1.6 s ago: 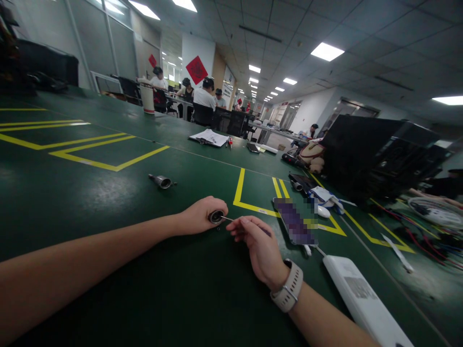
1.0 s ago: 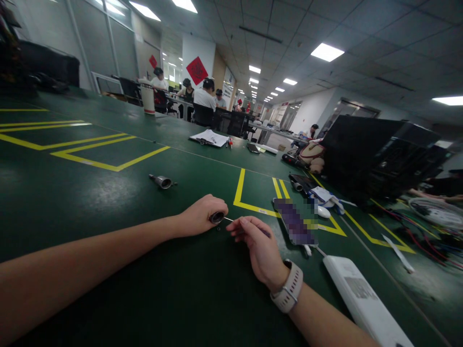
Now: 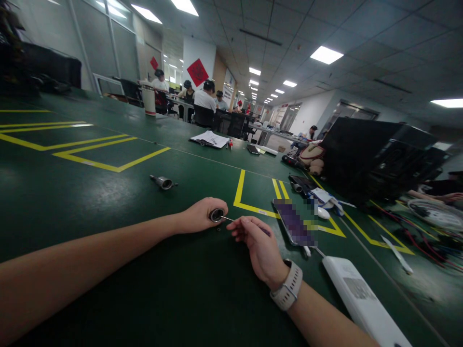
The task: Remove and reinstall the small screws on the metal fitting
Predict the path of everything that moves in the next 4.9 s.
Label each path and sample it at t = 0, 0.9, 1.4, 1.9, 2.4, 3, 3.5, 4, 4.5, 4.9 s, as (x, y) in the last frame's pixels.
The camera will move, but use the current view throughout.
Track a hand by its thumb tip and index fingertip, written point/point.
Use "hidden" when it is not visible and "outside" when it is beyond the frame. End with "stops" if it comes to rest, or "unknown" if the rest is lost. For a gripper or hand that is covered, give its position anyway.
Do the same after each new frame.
right hand: (242, 218)/(235, 224) (238, 221)/(229, 226) (243, 220)/(234, 228) (240, 221)/(234, 232) (232, 226)/(224, 225) (235, 224)/(226, 228) (234, 225)/(226, 230) (240, 218)/(232, 225) stops

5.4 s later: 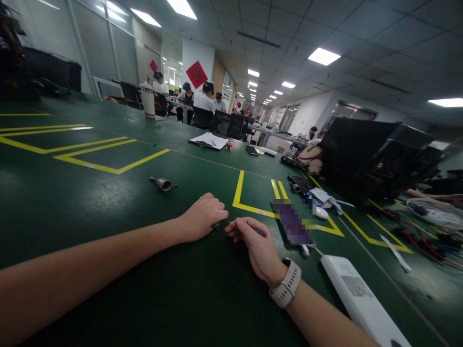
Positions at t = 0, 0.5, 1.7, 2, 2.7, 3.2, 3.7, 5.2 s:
metal fitting: (216, 225) (215, 210) (203, 206) (167, 200) (122, 204) (148, 214) (175, 223) (203, 218)
purple-handled screwdriver: (248, 227) (251, 228) (270, 221) (271, 223) (268, 223) (266, 223) (270, 222) (249, 253)
left hand: (220, 219)/(218, 225) (217, 214)/(217, 216) (238, 226)/(237, 227) (200, 219)/(196, 224) (135, 187)/(139, 189) (147, 207)/(142, 211) (216, 229)/(213, 234) (211, 226)/(215, 209)
right hand: (237, 219)/(230, 227) (245, 217)/(238, 225) (260, 211)/(257, 215) (258, 213)/(255, 216) (255, 214)/(252, 216) (254, 214)/(251, 217) (257, 212)/(254, 215) (236, 248)/(223, 252)

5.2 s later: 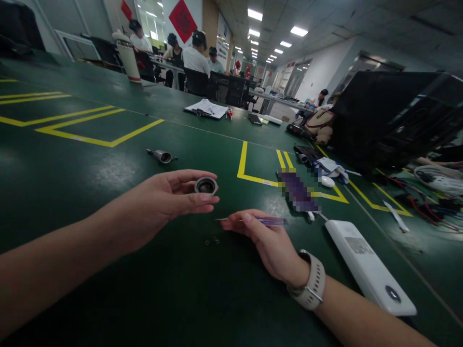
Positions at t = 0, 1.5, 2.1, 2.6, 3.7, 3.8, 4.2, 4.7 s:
metal fitting: (205, 187) (217, 210) (215, 215) (213, 217) (214, 216) (214, 216) (213, 216) (211, 213)
purple-handled screwdriver: (257, 221) (268, 240) (247, 274) (246, 275) (242, 283) (242, 282) (243, 277) (263, 260)
left hand: (215, 196)/(217, 179) (220, 217)/(226, 200) (222, 218)/(226, 206) (221, 218)/(226, 207) (219, 216)/(227, 205) (219, 216)/(227, 204) (219, 215)/(227, 206) (218, 212)/(223, 203)
right hand: (242, 216)/(229, 220) (242, 227)/(229, 225) (225, 251)/(215, 245) (222, 251)/(213, 246) (218, 251)/(211, 245) (218, 252)/(211, 246) (220, 249)/(211, 244) (231, 240)/(222, 241)

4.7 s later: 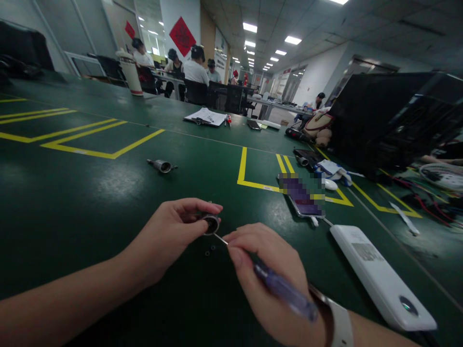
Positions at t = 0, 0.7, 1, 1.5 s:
metal fitting: (211, 224) (209, 215) stops
purple-handled screwdriver: (265, 274) (249, 240) (248, 247) (248, 259)
small metal nut: (213, 248) (213, 248) (216, 251) (216, 238)
left hand: (218, 222)/(223, 212) (216, 215)/(219, 205) stops
right hand: (231, 252)/(222, 254) (229, 236)/(226, 249) (230, 241)/(227, 255) (231, 249)/(224, 255)

